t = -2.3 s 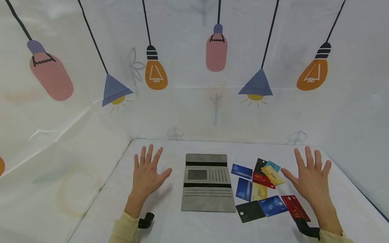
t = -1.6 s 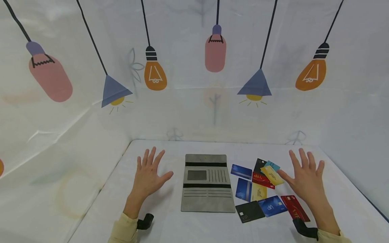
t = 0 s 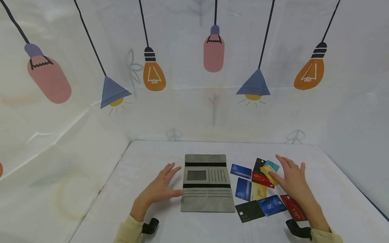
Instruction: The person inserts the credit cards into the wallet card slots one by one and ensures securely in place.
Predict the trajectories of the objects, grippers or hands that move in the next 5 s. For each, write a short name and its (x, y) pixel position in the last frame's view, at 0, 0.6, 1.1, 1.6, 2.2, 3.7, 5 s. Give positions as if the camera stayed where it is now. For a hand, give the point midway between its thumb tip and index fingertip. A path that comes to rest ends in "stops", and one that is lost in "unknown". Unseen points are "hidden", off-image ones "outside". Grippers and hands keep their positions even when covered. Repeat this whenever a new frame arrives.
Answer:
gold credit card: (269, 173) (270, 172) (269, 173) (270, 174) (271, 174) (274, 169) (245, 166)
left hand: (182, 181) (186, 192) (185, 195) unknown
right hand: (276, 167) (273, 173) (275, 179) (276, 180) (278, 179) (282, 174) (252, 171)

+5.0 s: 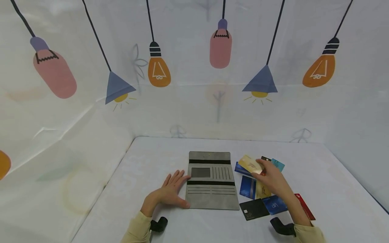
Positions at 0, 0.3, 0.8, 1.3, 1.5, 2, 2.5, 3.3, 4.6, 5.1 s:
gold credit card: (250, 165) (242, 166) (231, 169) (221, 172) (217, 174) (207, 180) (202, 184) (199, 186) stops
right hand: (257, 169) (249, 170) (237, 173) (226, 175) (221, 177) (211, 183) (205, 187) stops

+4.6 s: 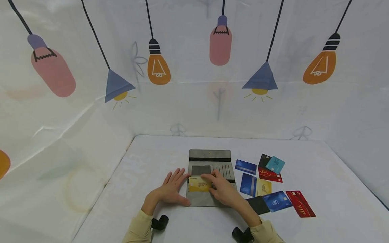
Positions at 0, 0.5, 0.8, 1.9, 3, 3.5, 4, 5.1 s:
right hand: (205, 185) (206, 185) (207, 184) (206, 186) (200, 197) (199, 196) (195, 197) (197, 199)

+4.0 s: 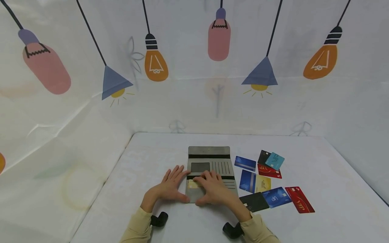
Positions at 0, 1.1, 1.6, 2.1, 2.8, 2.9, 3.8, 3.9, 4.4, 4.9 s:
right hand: (195, 194) (196, 196) (197, 197) (198, 198) (198, 198) (198, 198) (217, 175) (221, 173) (241, 162) (261, 160)

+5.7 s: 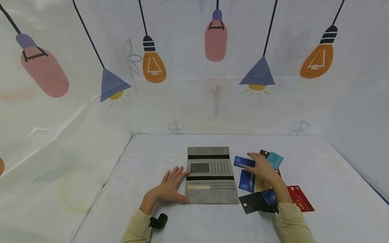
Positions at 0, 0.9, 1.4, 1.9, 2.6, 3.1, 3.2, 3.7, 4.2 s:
blue credit card with black stripe: (244, 163) (246, 164) (245, 164) (246, 164) (246, 162) (238, 164) (236, 165) (231, 171) (225, 178)
right hand: (248, 163) (250, 169) (252, 167) (254, 163) (255, 161) (248, 162) (245, 164) (239, 169) (231, 175)

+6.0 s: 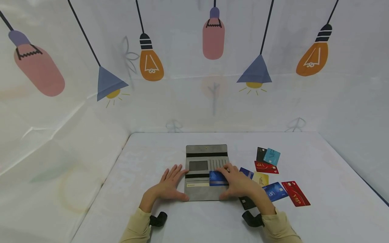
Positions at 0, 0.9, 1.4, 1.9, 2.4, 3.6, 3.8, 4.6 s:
right hand: (218, 185) (217, 188) (214, 189) (215, 192) (214, 194) (216, 191) stops

